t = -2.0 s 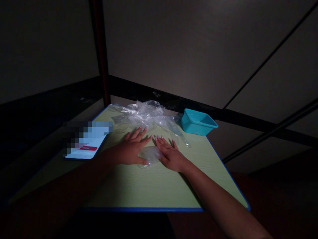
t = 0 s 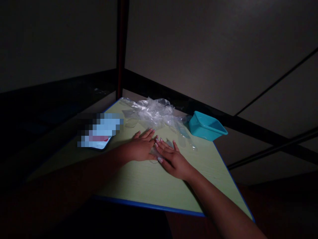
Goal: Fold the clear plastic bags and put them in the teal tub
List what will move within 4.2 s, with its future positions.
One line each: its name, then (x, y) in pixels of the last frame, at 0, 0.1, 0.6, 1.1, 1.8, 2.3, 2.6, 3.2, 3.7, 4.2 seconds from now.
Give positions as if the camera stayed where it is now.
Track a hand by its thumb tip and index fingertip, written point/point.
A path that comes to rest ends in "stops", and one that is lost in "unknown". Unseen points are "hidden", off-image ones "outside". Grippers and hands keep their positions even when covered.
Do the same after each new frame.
right hand: (160, 160)/(154, 144) (161, 159)/(153, 144) (161, 160)/(151, 147) (161, 161)/(152, 148) (162, 160)/(152, 147) (160, 162)/(150, 152) (157, 164)/(149, 153) (155, 171)/(149, 154) (161, 165)/(160, 142) (161, 169)/(156, 151)

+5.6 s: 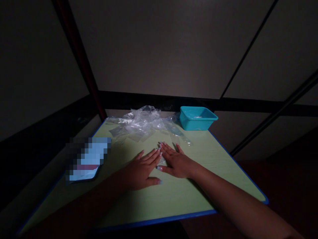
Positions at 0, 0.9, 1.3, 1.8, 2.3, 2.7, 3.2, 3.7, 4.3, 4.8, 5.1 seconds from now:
left hand: (161, 182)/(162, 157) (146, 141)/(147, 137) (145, 140)/(145, 138) (144, 140)/(144, 136) (144, 140)/(140, 140) (146, 143)/(145, 139) (145, 141)/(144, 136) (143, 139)/(141, 134) (142, 139)/(140, 133) (128, 129)/(125, 140) (137, 133)/(132, 148)
right hand: (158, 170)/(158, 147) (168, 145)/(168, 136) (170, 141)/(170, 137) (171, 141)/(168, 141) (172, 140)/(170, 138) (172, 140)/(172, 137) (175, 138)/(175, 136) (174, 139)/(175, 137) (174, 139)/(175, 138) (171, 142)/(172, 141) (169, 147)/(169, 137)

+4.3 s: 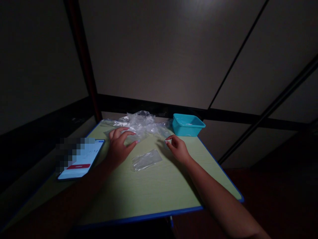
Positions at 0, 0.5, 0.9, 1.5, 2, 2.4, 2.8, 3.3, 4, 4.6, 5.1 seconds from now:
left hand: (136, 140)/(134, 135) (124, 130)/(120, 140) (132, 134)/(126, 148) (122, 127)/(122, 147) (126, 131)/(128, 150) (139, 145)/(135, 158) (145, 158)/(147, 144) (150, 170)/(154, 147) (145, 159)/(146, 160) (146, 164)/(148, 164) (148, 165)/(149, 166)
right hand: (166, 142)/(167, 141) (163, 145)/(163, 143) (161, 150)/(161, 140) (162, 148)/(163, 148) (165, 152)/(166, 155) (163, 149)/(168, 153) (152, 163)/(149, 145) (148, 176)/(145, 153) (168, 144)/(166, 144) (165, 151)/(165, 155) (161, 155)/(164, 157)

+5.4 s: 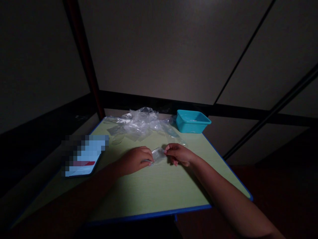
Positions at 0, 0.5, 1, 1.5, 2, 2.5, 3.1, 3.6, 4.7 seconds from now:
left hand: (152, 163)/(154, 164) (152, 165)/(155, 165) (154, 170)/(160, 164) (154, 169)/(160, 164) (153, 170)/(160, 163) (154, 170)/(161, 163) (154, 168)/(158, 164) (149, 164)/(149, 164) (147, 153)/(143, 156)
right hand: (163, 152)/(166, 152) (163, 159)/(161, 156) (164, 155)/(163, 153) (159, 166)/(152, 150) (159, 166)/(153, 150) (158, 172)/(151, 149) (158, 170)/(150, 149) (158, 172)/(150, 151) (157, 175)/(148, 154)

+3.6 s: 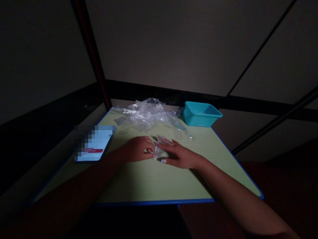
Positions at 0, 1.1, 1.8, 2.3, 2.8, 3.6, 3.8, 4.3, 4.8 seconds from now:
left hand: (155, 155)/(154, 155) (152, 144)/(149, 147) (158, 161)/(164, 152) (159, 161)/(165, 152) (158, 160)/(165, 147) (158, 165)/(168, 151) (159, 165)/(168, 151) (153, 154)/(158, 152) (152, 154)/(157, 152)
right hand: (163, 163)/(156, 143) (162, 166)/(153, 145) (165, 153)/(159, 142) (163, 160)/(157, 140) (165, 159)/(158, 138) (164, 167)/(155, 141) (165, 166)/(156, 142) (164, 166)/(157, 140) (164, 171)/(154, 149)

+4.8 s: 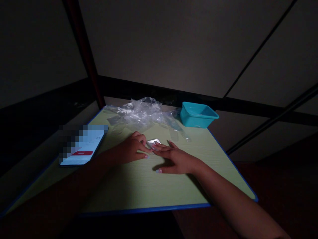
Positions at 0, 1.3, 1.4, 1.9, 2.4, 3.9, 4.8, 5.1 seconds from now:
left hand: (147, 156)/(152, 154) (151, 154)/(159, 144) (151, 154)/(159, 144) (150, 148)/(157, 141) (150, 154)/(158, 148) (151, 155)/(156, 151) stops
right hand: (159, 175)/(149, 151) (158, 182)/(147, 153) (157, 182)/(147, 152) (156, 183)/(149, 150) (160, 157)/(153, 149) (159, 166)/(153, 145) (160, 158)/(156, 157) (159, 157)/(154, 155)

